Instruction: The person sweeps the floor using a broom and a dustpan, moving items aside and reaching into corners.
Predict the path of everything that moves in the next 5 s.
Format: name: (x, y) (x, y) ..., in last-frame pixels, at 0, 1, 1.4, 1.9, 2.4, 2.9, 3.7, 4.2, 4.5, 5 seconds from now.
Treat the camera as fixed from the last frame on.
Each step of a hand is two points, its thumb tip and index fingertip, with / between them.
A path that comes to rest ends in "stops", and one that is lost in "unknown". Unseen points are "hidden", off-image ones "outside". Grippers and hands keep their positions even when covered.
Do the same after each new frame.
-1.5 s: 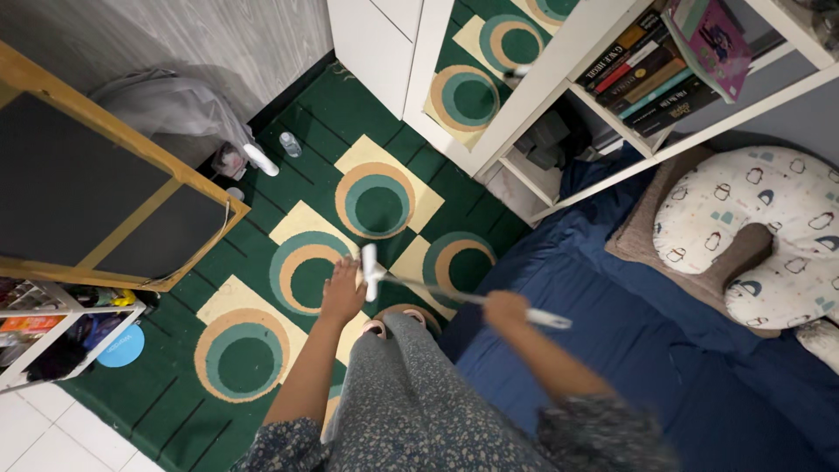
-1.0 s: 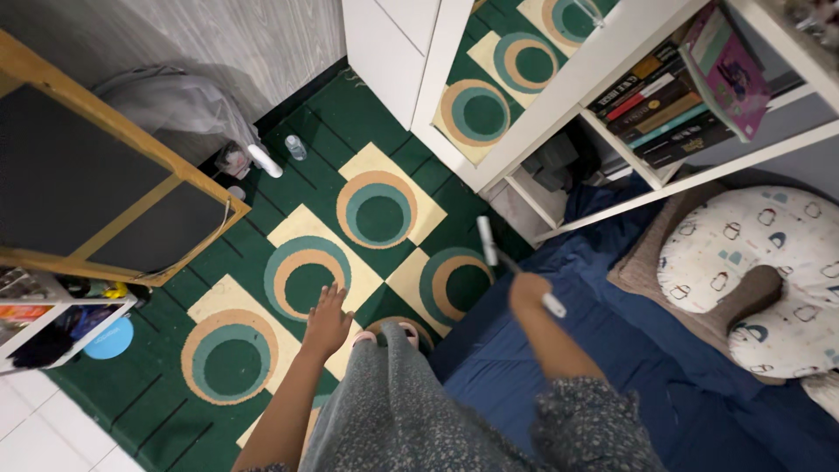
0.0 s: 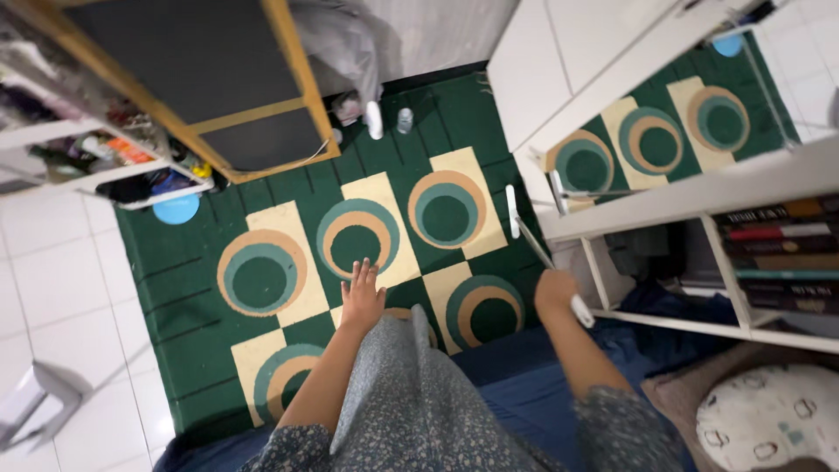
white broom with metal handle and black bristles: (537, 249) (458, 219) (497, 132) (477, 121) (529, 209) (495, 188) (501, 238) (486, 208) (455, 190) (449, 258)
left hand: (382, 290)/(374, 265) (352, 246)/(341, 222) (389, 243)/(371, 228) (417, 238)/(399, 226) (436, 215)/(420, 197) (422, 244)/(407, 227) (420, 263)/(406, 246) (399, 281)/(383, 266) (385, 310)/(368, 297) (392, 297)/(376, 284)
right hand: (552, 276)/(551, 281) (501, 280)/(504, 273) (514, 167)/(514, 151) (496, 149)/(497, 148) (560, 237)/(555, 227) (506, 215)/(506, 218) (514, 273)/(515, 272) (507, 237)/(502, 232) (467, 223)/(468, 218) (487, 281)/(473, 264)

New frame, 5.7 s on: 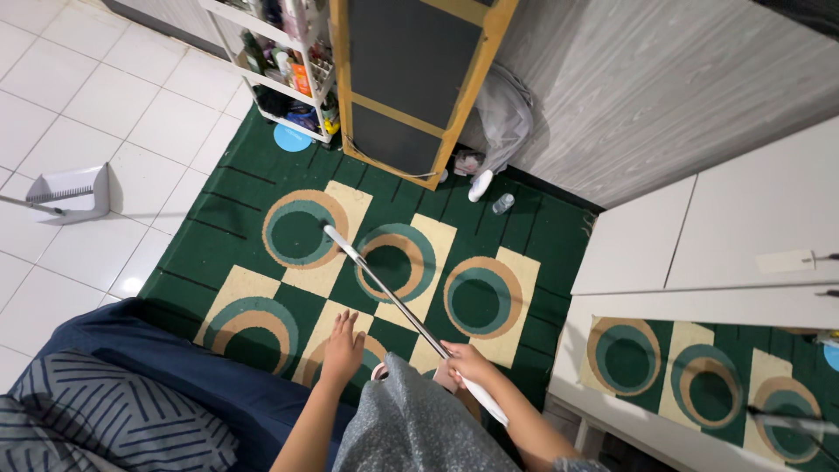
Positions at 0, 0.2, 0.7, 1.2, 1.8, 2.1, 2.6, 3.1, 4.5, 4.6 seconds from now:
white broom with metal handle and black bristles: (401, 308) (434, 289) (365, 258) (500, 354) (331, 330) (346, 315) (466, 371) (336, 320) (394, 293) (404, 286)
left hand: (361, 333)/(354, 314) (356, 338)/(349, 318) (329, 354)/(320, 337) (341, 336)/(333, 318) (301, 366)/(287, 351) (298, 359)/(284, 345) (301, 381)/(286, 369) (289, 426)/(272, 418) (181, 362)/(164, 347) (171, 363)/(155, 349)
right hand: (446, 363)/(437, 340) (454, 332)/(453, 308) (379, 291)/(379, 286) (511, 385)/(514, 390) (367, 359)/(370, 363) (390, 351)/(388, 345) (481, 396)/(488, 399) (386, 339)/(383, 342) (403, 313)/(406, 318) (408, 299)/(409, 306)

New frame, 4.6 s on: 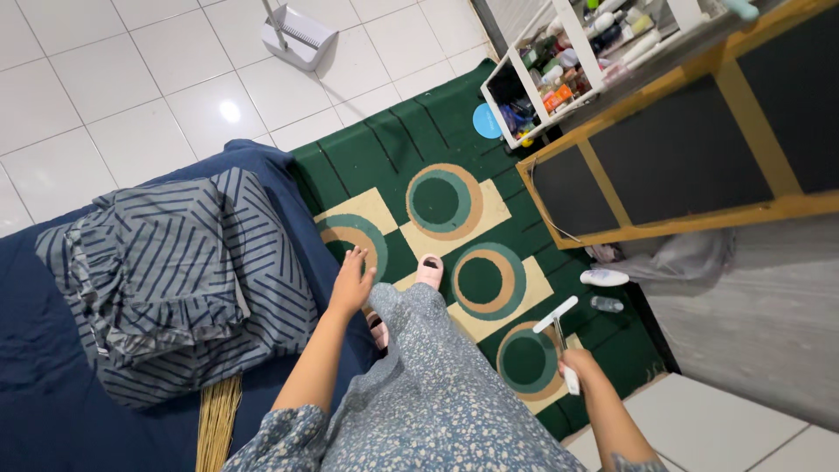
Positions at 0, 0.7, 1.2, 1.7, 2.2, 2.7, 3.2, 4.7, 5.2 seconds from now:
white broom with metal handle and black bristles: (561, 344) (503, 211) (577, 236) (501, 141) (588, 224) (510, 104) (551, 160) (511, 12) (464, 18)
left hand: (372, 270)/(365, 250) (416, 197)/(408, 179) (474, 168)/(468, 147) (478, 156)/(471, 136) (467, 134)/(463, 116) (443, 116)/(438, 98) (427, 92)/(422, 75) (401, 28)/(386, 20) (388, 46)/(372, 38)
right hand: (556, 355)/(556, 363) (530, 252)/(530, 255) (575, 250)/(573, 255) (529, 182)/(523, 182) (581, 236)/(581, 241) (522, 138)/(522, 143) (556, 174)/(557, 176) (524, 39)/(526, 38) (503, 31)/(495, 36)

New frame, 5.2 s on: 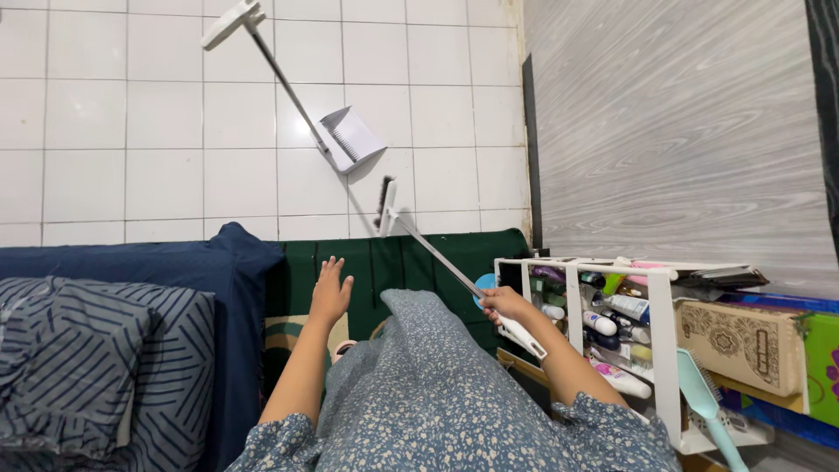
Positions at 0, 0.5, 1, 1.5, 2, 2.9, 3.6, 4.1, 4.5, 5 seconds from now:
white broom with metal handle and black bristles: (448, 267) (355, 371) (395, 288) (336, 420) (368, 282) (302, 258) (265, 203) (192, 207) (202, 136) (146, 180)
left hand: (350, 278)/(341, 260) (313, 312)/(300, 294) (273, 395)/(257, 380) (275, 392)/(257, 375) (265, 415)/(248, 400) (206, 300)/(187, 286) (136, 257)/(116, 244) (101, 227)/(83, 220) (75, 216)/(59, 211) (48, 166)/(28, 162)
right hand: (478, 303)/(472, 298) (394, 370)/(403, 372) (426, 323)/(425, 315) (376, 421)/(376, 411) (399, 314)/(402, 309) (347, 267)/(352, 262) (289, 214)/(298, 217) (236, 203)/(248, 200) (229, 144)/(239, 147) (177, 160)/(189, 160)

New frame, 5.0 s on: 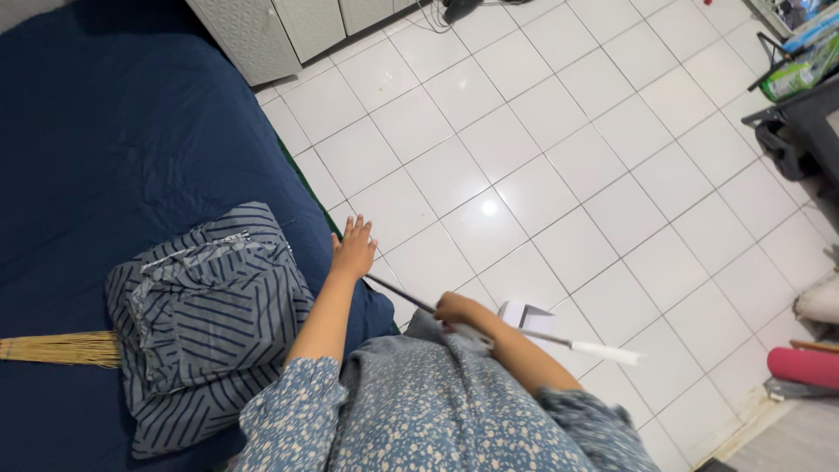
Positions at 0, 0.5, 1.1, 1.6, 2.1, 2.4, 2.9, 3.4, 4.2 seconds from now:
white broom with metal handle and black bristles: (404, 295) (525, 228) (412, 248) (443, 187) (445, 201) (438, 166) (397, 168) (378, 174) (466, 89)
left hand: (375, 243)/(369, 223) (354, 263)/(343, 247) (347, 235)/(337, 220) (300, 217)/(288, 203) (291, 204)/(276, 193) (299, 194)/(283, 185) (308, 191)/(290, 186) (320, 180)/(302, 177) (328, 148)/(311, 141)
right hand: (437, 312)/(442, 317) (536, 247)/(541, 249) (443, 254)/(448, 262) (474, 217)/(475, 221) (488, 185)/(491, 190) (480, 145)/(481, 150) (433, 153)/(436, 155) (411, 166)/(421, 171) (484, 85)/(490, 84)

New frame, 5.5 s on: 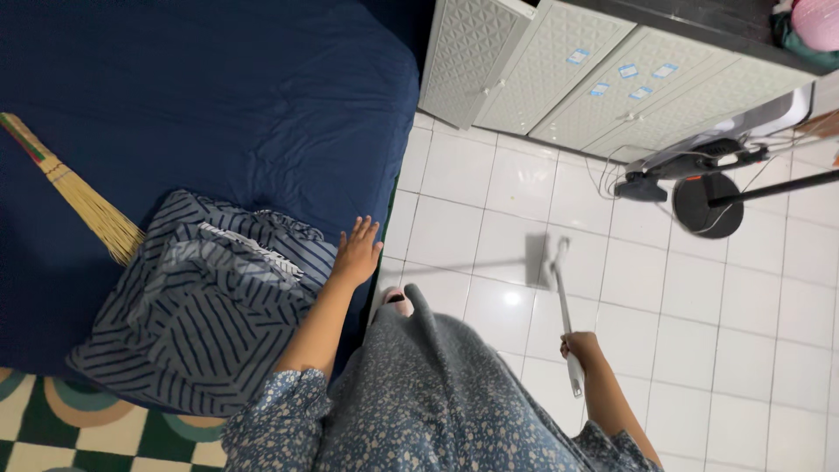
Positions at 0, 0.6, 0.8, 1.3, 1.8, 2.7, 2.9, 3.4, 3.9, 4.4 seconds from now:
white broom with metal handle and black bristles: (565, 309) (480, 235) (547, 253) (495, 185) (531, 155) (591, 166) (612, 219) (613, 189) (615, 249) (693, 200)
left hand: (380, 243)/(375, 222) (382, 219)/(379, 198) (383, 213)/(378, 195) (419, 173)/(413, 157) (441, 149)/(433, 135) (533, 127)/(535, 116) (532, 121)/(534, 110) (566, 107)/(573, 99) (572, 104)/(578, 98) (643, 120)/(649, 115)
right hand: (558, 333)/(557, 338) (494, 259)/(489, 263) (555, 278)/(548, 282) (520, 211)/(519, 219) (541, 179)/(545, 185) (592, 187)/(591, 193) (617, 244)/(616, 249) (608, 220)/(602, 223) (606, 265)/(602, 270) (689, 224)/(678, 227)

